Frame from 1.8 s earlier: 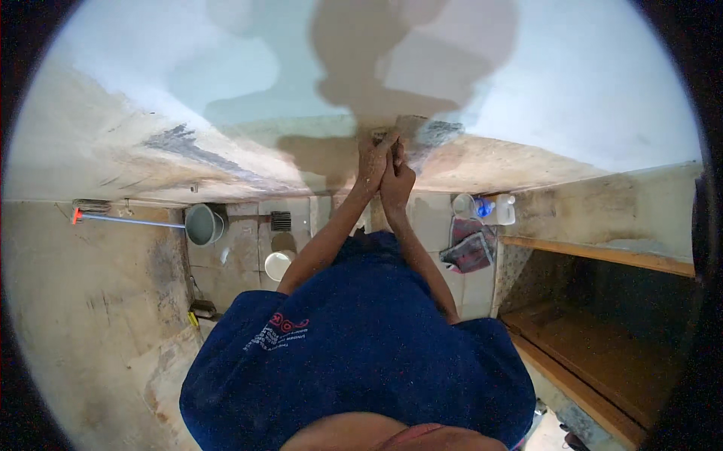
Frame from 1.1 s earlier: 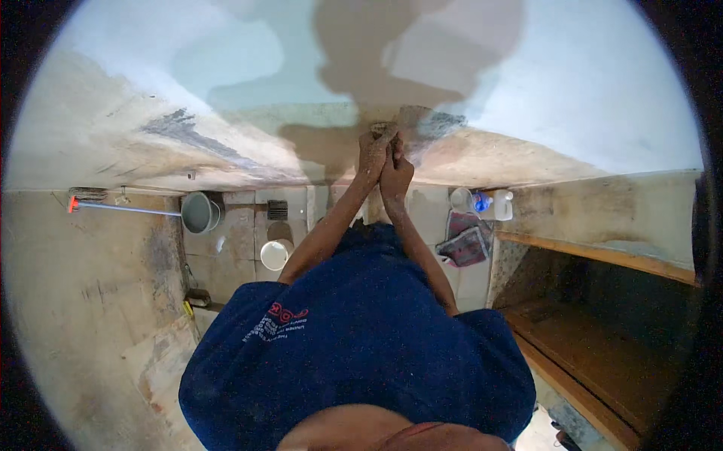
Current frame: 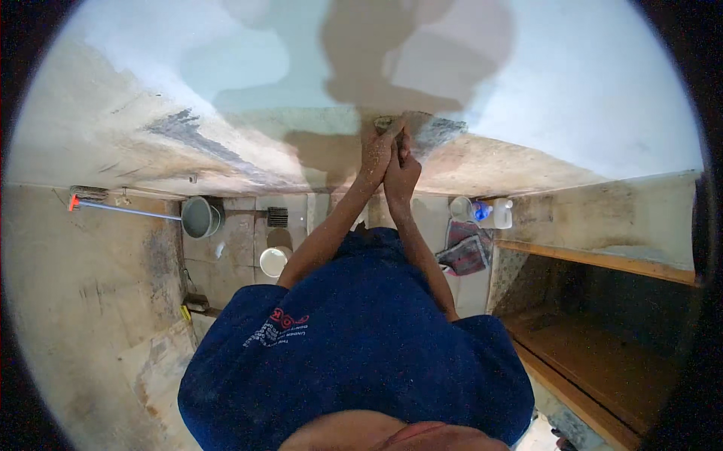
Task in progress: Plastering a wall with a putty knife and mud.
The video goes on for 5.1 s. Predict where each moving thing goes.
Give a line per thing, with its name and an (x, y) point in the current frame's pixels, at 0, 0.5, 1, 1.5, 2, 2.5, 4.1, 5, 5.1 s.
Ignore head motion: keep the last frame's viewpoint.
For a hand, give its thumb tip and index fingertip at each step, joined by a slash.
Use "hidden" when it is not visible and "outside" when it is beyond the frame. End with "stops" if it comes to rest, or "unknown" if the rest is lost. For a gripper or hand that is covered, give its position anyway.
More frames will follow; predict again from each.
right hand: (392, 138)/(390, 152) (392, 135)/(389, 138) (395, 134)/(393, 145) (394, 136)/(396, 133) (393, 135)/(390, 142) (396, 137)/(395, 137) (392, 132)/(388, 147) (391, 133)/(386, 143) (390, 139)/(385, 149)

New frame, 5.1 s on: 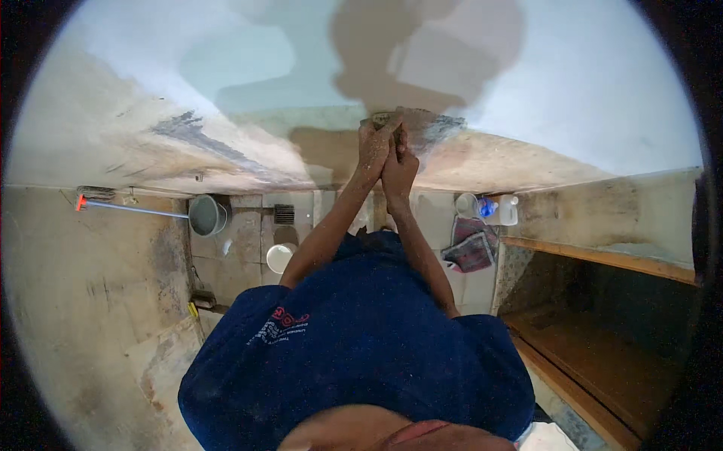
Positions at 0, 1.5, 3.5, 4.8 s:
metal putty knife with dark handle: (390, 131) (404, 136) (448, 287) (416, 265)
left hand: (401, 112)/(403, 125) (308, 308)/(309, 311) (317, 301)/(316, 302) (281, 279)/(285, 272)
right hand: (392, 135)/(387, 146) (403, 128)/(399, 140) (435, 258)/(435, 263) (413, 261)/(411, 262)

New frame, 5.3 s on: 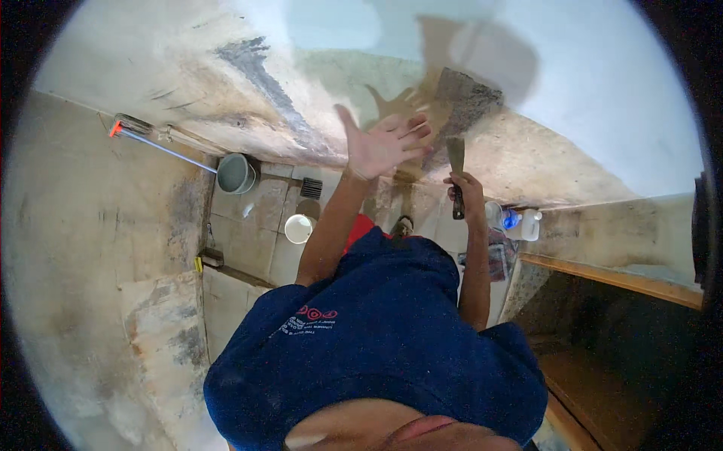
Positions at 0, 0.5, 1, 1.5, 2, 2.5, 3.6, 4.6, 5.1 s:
metal putty knife with dark handle: (456, 177) (432, 135) (426, 132) (424, 134) (425, 132) (426, 122) (428, 119) stops
left hand: (338, 105)/(407, 102) (431, 103)/(438, 107) (434, 108)/(437, 113) (435, 106)/(439, 112) (432, 106)/(437, 111) (435, 101)/(437, 113) stops
right hand: (455, 170)/(452, 171) (430, 128)/(425, 133) (426, 124)/(419, 132) (426, 125)/(419, 135) (426, 125)/(424, 126) (425, 121)/(431, 114) (426, 118)/(434, 108) (426, 122)/(434, 112) (426, 121)/(431, 117)

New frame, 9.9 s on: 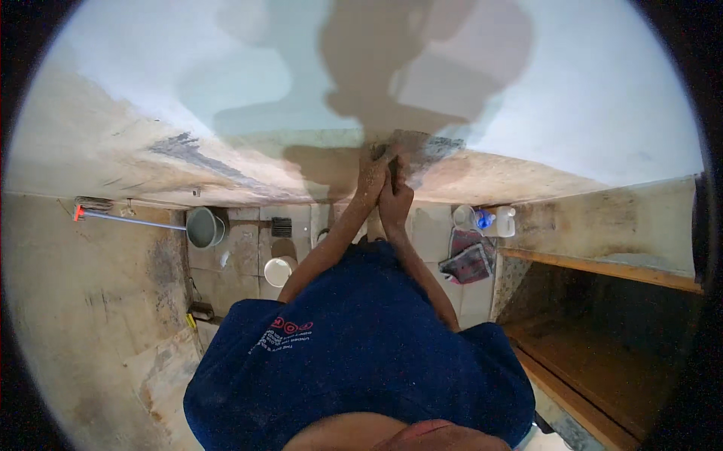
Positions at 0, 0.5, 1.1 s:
right hand: (387, 165)/(387, 167) (387, 165)/(395, 154) (388, 160)/(397, 147)

